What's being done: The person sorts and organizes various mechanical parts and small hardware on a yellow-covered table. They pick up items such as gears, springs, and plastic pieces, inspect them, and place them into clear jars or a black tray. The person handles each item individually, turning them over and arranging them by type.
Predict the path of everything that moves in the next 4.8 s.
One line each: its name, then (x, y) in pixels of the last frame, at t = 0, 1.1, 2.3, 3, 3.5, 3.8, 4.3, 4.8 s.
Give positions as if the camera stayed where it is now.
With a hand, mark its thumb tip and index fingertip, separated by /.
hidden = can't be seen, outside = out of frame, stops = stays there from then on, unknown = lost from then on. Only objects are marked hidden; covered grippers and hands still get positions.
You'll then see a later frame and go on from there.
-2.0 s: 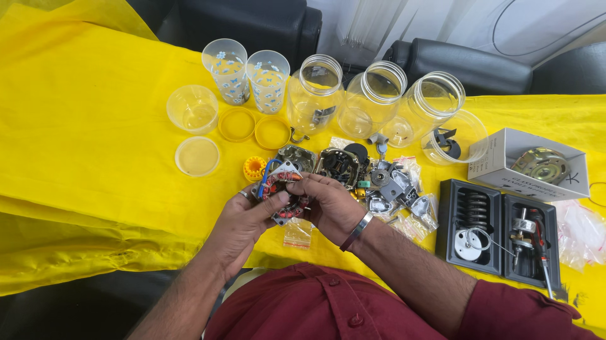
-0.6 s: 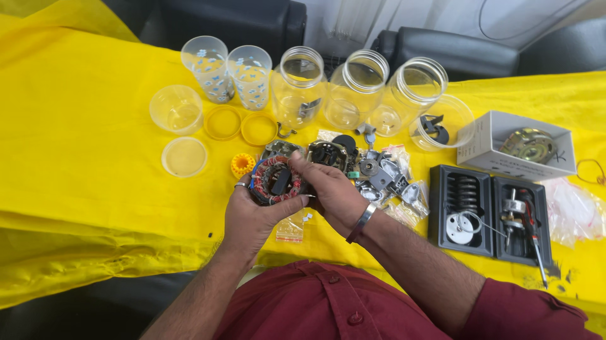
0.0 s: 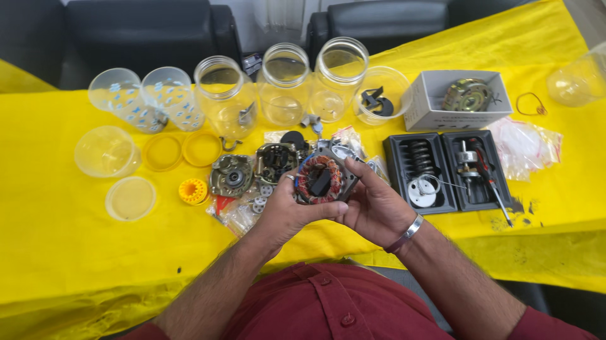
copper-wound motor stator: (322, 178) (367, 167) (330, 169) (212, 212) (122, 252) (107, 256) (107, 251) (96, 250)
left hand: (341, 208)/(332, 176) (375, 162)/(373, 160) (318, 169)/(325, 165) (222, 244)/(196, 186) (131, 284)/(98, 237) (117, 284)/(90, 242) (135, 263)/(70, 247) (121, 260)/(70, 245)
right hand: (352, 160)/(324, 166) (379, 170)/(384, 150) (324, 198)/(343, 145) (230, 241)/(201, 182) (177, 244)/(169, 184) (179, 240)/(175, 180) (184, 240)/(182, 183) (192, 233)/(189, 179)

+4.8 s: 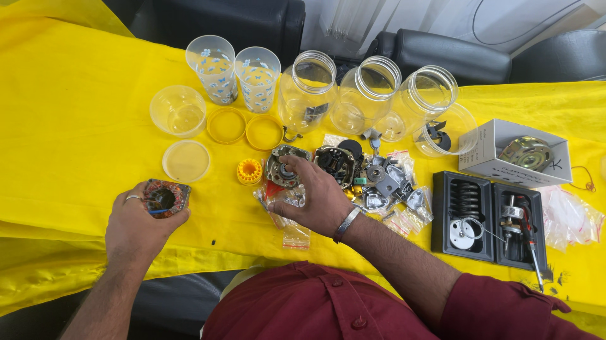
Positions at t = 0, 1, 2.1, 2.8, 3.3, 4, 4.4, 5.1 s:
perforated metal motor end cover: (286, 165) (286, 165) (307, 167) (328, 164) (344, 174) (383, 177) (428, 192) (594, 144)
left hand: (188, 214)/(145, 187) (253, 165)/(239, 137) (303, 180)/(302, 180) (318, 169)/(317, 166) (361, 180)/(357, 182) (414, 194)/(406, 183) (438, 209)/(421, 156) (441, 207)/(425, 174)
right hand: (274, 210)/(284, 158) (329, 188)/(335, 173) (333, 178)/(337, 167) (362, 170)/(351, 164) (383, 184)/(374, 173) (423, 195)/(428, 165) (466, 204)/(471, 181) outside

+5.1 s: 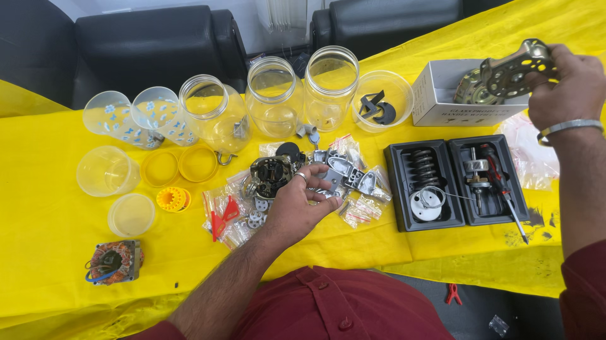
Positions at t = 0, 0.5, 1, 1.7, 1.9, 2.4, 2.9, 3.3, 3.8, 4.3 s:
perforated metal motor end cover: (519, 70) (483, 88) (485, 85) (452, 87) (452, 89) (448, 94) stops
left hand: (339, 202)/(324, 169) (340, 201)/(326, 171) (336, 205)/(322, 173) (331, 209)/(316, 180) (331, 210)/(316, 180) (333, 207)/(318, 178) (325, 208)/(313, 179) (318, 209)/(305, 182) (256, 213)/(247, 196) (228, 223)/(221, 206)
right hand: (534, 82)/(547, 63) (506, 92)/(506, 59) (462, 98)/(513, 83) (460, 93)/(474, 75) (463, 94)/(467, 83) (433, 123)/(447, 108) (454, 116)/(449, 109) (442, 125)/(429, 112) (321, 175)/(320, 163) (293, 198)/(293, 173)

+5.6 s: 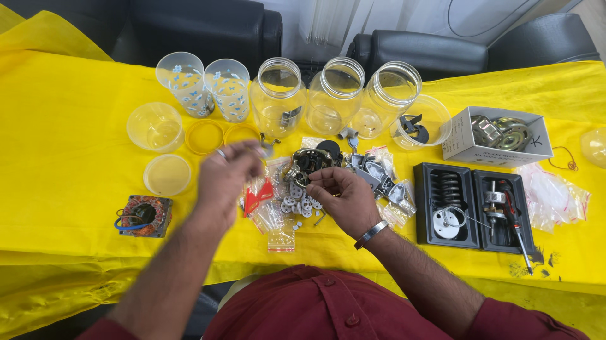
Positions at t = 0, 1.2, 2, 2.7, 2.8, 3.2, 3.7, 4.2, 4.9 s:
black plastic disc: (329, 149) (329, 149) (358, 148) (419, 128) stops
small metal cylindrical fitting: hidden hidden (301, 171) (309, 172) (308, 171) (303, 164) (330, 168) (349, 191) (466, 171)
left hand: (259, 150)/(259, 143) (262, 168)/(259, 160) (297, 184)/(292, 173) (309, 178)/(299, 176) (308, 179)/(298, 177) (307, 174)/(302, 176) (321, 175)/(325, 177) (341, 176)/(343, 179) (373, 184)/(369, 184)
right hand: (311, 189)/(313, 181) (349, 160)/(346, 149) (372, 153)/(376, 154) (430, 156)/(434, 153) (422, 161)/(424, 158) (383, 173)/(383, 167) (332, 182)/(337, 174) (351, 205)/(356, 189) (464, 178)/(473, 177)

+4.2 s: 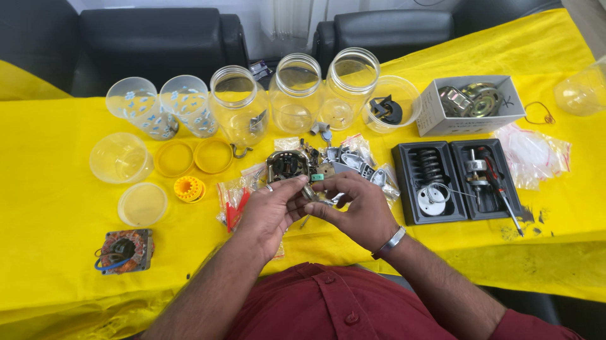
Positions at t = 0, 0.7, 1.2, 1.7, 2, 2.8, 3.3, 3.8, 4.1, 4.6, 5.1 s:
small metal cylindrical fitting: (311, 194) (426, 153) (419, 160) (419, 160) (417, 162) (412, 165) stops
small black plastic coupler: hidden hidden hidden hidden hidden hidden (300, 174) (302, 179) (331, 163) (386, 112) (386, 112)
left hand: (301, 179)/(305, 182) (337, 181)/(336, 181) (335, 185)/(330, 181) (335, 183)/(327, 178) (305, 176)/(296, 168) (280, 174)/(274, 173) (285, 180)/(292, 183) (290, 181)/(289, 183) (299, 177)/(296, 178) (307, 168)/(303, 160) (299, 191)/(295, 179)
right hand: (314, 208)/(318, 191) (430, 158)/(440, 155) (422, 158)/(432, 155) (429, 160)/(430, 160) (420, 154)/(420, 153) (336, 188)/(333, 183) (305, 175)/(303, 173) (305, 185)/(308, 181) (336, 163)/(338, 162) (388, 133)/(389, 126) (332, 144)/(339, 141)

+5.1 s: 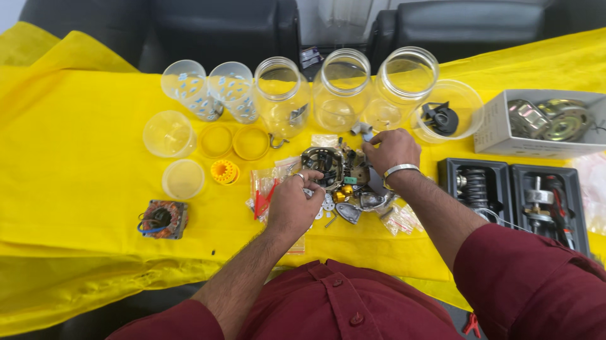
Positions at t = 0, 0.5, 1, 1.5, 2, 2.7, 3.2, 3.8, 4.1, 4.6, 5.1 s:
metal motor end cover with black inner parts: (323, 166) (323, 166) (323, 166) (323, 166) (323, 166) (323, 166) (315, 170) (307, 166) (308, 160) (327, 178) (370, 172)
small grey metal cap piece: (368, 136) (359, 159) (324, 185) (299, 179) hidden hidden hidden hidden hidden hidden hidden
left hand: (320, 191)/(318, 178) (325, 185)/(325, 171) (310, 189)/(315, 186) (259, 188)/(271, 186) (194, 97)/(198, 100) (255, 181)/(256, 175) (273, 196)/(275, 187) (283, 165)/(292, 169) (279, 176)/(288, 173) (305, 201)/(304, 172) (354, 181)/(354, 168)
right hand: (365, 147)/(373, 145) (361, 160)/(362, 167) (328, 180)/(324, 191) (295, 173)/(287, 176) (309, 178)/(306, 180) (330, 174)/(338, 169) (320, 172)/(330, 173) (305, 188)/(304, 180) (304, 185)/(320, 169) (330, 201)/(340, 163) (383, 192)/(391, 170)

